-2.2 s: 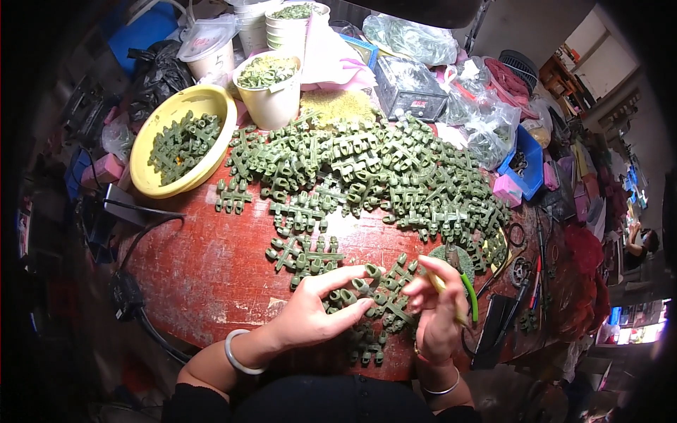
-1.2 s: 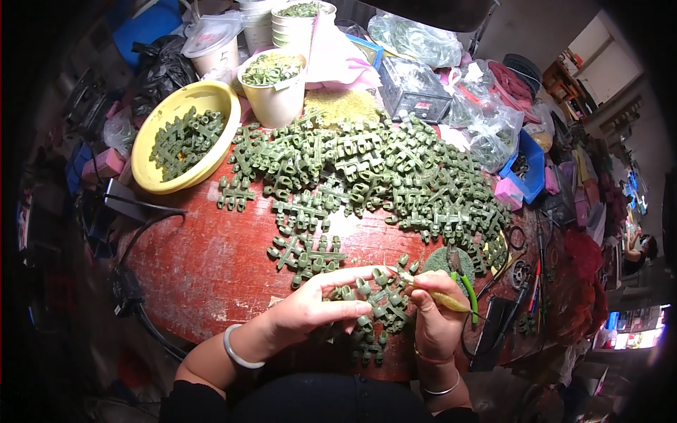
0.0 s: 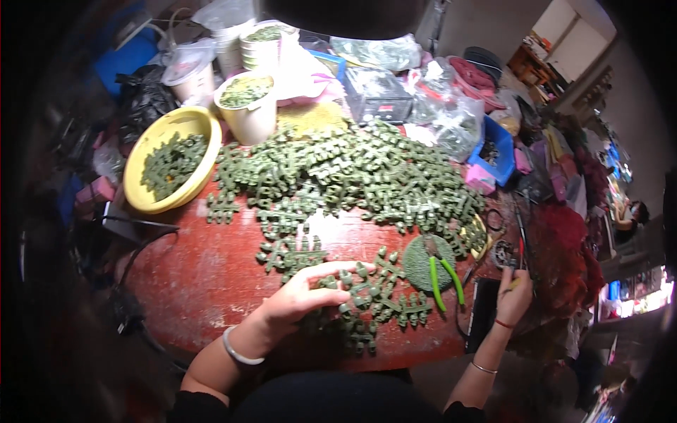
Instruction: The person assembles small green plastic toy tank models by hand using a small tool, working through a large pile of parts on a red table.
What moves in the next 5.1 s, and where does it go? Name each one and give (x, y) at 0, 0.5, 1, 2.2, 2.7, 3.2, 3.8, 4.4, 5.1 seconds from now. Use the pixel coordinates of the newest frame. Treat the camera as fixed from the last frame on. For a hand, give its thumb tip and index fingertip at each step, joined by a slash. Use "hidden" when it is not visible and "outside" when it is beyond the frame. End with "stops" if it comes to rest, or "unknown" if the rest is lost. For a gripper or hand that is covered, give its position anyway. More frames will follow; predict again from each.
yellow-handled craft knife: (512, 286) (447, 312) (441, 308) (440, 307) (442, 311) (434, 311) stops
black soldering iron: (508, 271) (417, 284) (406, 279) (406, 279) (409, 285) (399, 286) (398, 286) (398, 285) (391, 293)
right hand: (508, 269)/(516, 274) (422, 299)/(438, 284) (414, 296)/(431, 283) (414, 296)/(431, 282) (414, 299)/(431, 286) (405, 302)/(424, 286) unknown

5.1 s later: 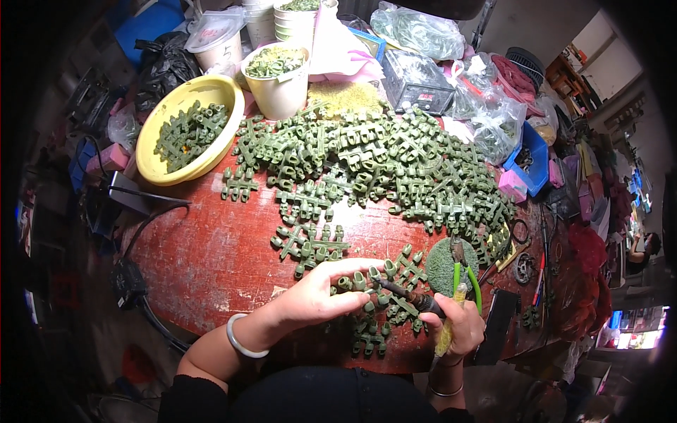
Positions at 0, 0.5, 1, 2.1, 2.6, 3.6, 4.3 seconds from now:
yellow-handled craft knife: (449, 324) (447, 323) (448, 323) (446, 324) (466, 326) (525, 315) (459, 308)
black soldering iron: (413, 297) (411, 296) (411, 296) (412, 299) (439, 299) (530, 296) (539, 293)
right hand: (415, 313)/(439, 297) (415, 314)/(438, 298) (417, 313)/(439, 297) (415, 314)/(437, 298) (442, 312)/(463, 297) (527, 303)/(534, 296) (448, 299)/(444, 282)

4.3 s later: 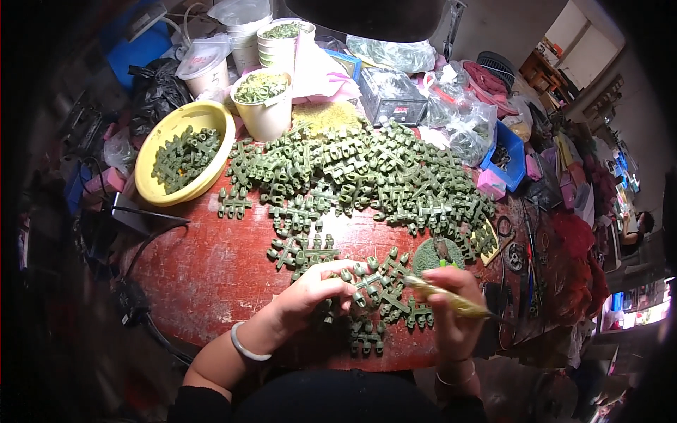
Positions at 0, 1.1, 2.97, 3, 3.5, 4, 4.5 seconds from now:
yellow-handled craft knife: (446, 297) (381, 326) (421, 292) (425, 288) (405, 319) (411, 312) (420, 297)
left hand: (351, 289)/(370, 269) (355, 292)/(367, 277) (345, 288)/(364, 281) (346, 288)/(365, 282) (352, 285)/(363, 279) stops
right hand: (435, 289)/(430, 276) (365, 318)/(363, 302) (394, 294)/(391, 287) (397, 292)/(393, 286) (371, 312)/(374, 296) (377, 305)/(379, 294) (392, 297)/(388, 284)

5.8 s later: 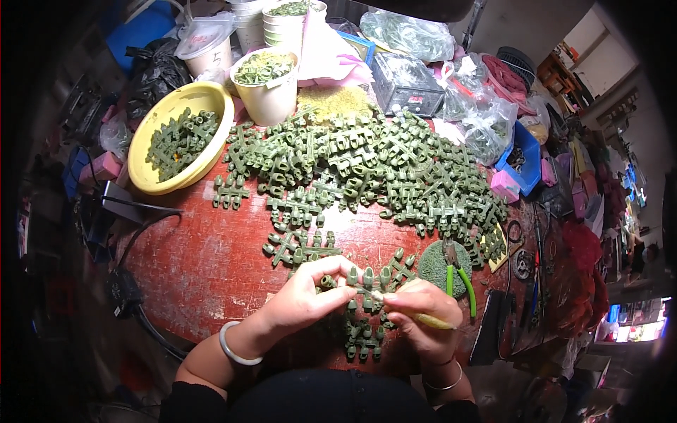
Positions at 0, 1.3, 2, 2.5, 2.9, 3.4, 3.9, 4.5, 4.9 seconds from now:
green plastic sprue of small parts: (367, 292) (365, 280) (366, 275) (373, 281) (372, 279) (368, 273) (361, 264) (357, 261) (366, 280)
yellow-handled craft knife: (417, 314) (437, 297) (424, 314) (432, 299) (432, 306) (438, 304) (443, 313) (409, 325) (438, 295)
left hand: (355, 291)/(359, 285) (352, 283)/(358, 276) (346, 289)/(355, 264) (348, 289)/(358, 275) (349, 286)/(357, 277) (345, 281)/(352, 274) (338, 268)/(348, 263) (334, 266)/(339, 263) (345, 281)/(348, 280)
right hand: (384, 317)/(389, 300) (409, 293)/(411, 282) (396, 308)/(398, 295) (402, 299)/(406, 288) (401, 302)/(405, 290) (410, 294)/(416, 281) (413, 305)/(420, 288) (381, 328)/(380, 306) (415, 291)/(420, 277)

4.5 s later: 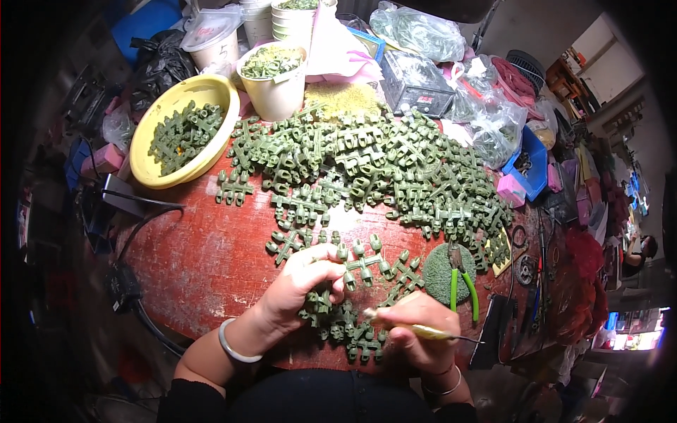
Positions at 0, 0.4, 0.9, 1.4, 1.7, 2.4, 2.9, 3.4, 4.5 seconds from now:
green plastic sprue of small parts: (362, 262) (371, 282) (370, 285) (369, 282) (369, 284) (372, 289) (380, 291) (377, 285) (377, 281)
yellow-handled craft knife: (414, 329) (443, 300) (449, 311) (449, 307) (448, 311) (431, 307) (443, 307) (417, 342) (402, 348)
left hand: (339, 267)/(344, 263) (349, 283)/(353, 282) (346, 285)/(356, 284) (346, 283)/(360, 278) (345, 285)/(360, 282) (352, 291)/(360, 286) (355, 297)/(364, 288) (354, 295)/(366, 279) (354, 295)/(366, 278)
right hand: (385, 331)/(384, 309) (420, 295)/(426, 281) (420, 304)/(430, 291) (415, 304)/(424, 294) (419, 304)/(428, 295) (403, 307)/(411, 295) (420, 305)/(425, 287) (401, 331)/(399, 315) (386, 333)/(397, 318)

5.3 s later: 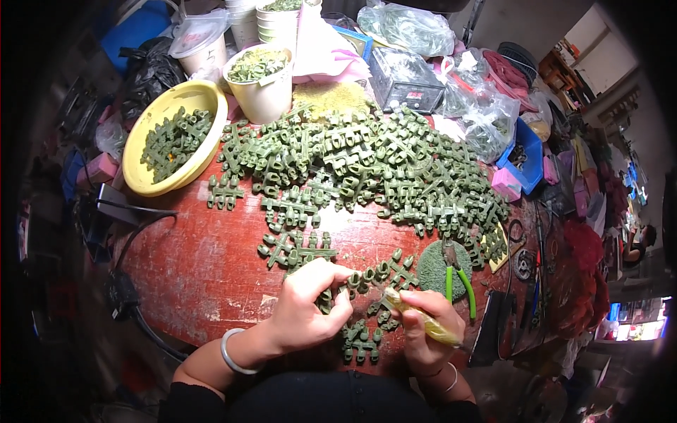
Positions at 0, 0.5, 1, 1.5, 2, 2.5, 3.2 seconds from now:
green plastic sprue of small parts: (367, 279) (364, 279) (365, 278) (365, 279) (368, 291) (366, 302) (364, 292)
yellow-handled craft knife: (424, 320) (413, 320) (425, 315) (404, 326) (429, 303) (426, 299) (419, 319)
left hand: (342, 291)/(351, 275) (343, 292)/(347, 278) (341, 287)/(347, 276) (341, 291)/(345, 277) (345, 295)/(353, 287) (345, 300)/(354, 296) (343, 291)/(352, 288)
right hand: (400, 313)/(401, 296) (393, 317)/(395, 296) (406, 314)/(404, 297) (387, 320)/(384, 300) (402, 305)/(405, 292) (395, 305)/(400, 293) (387, 317)/(396, 301)

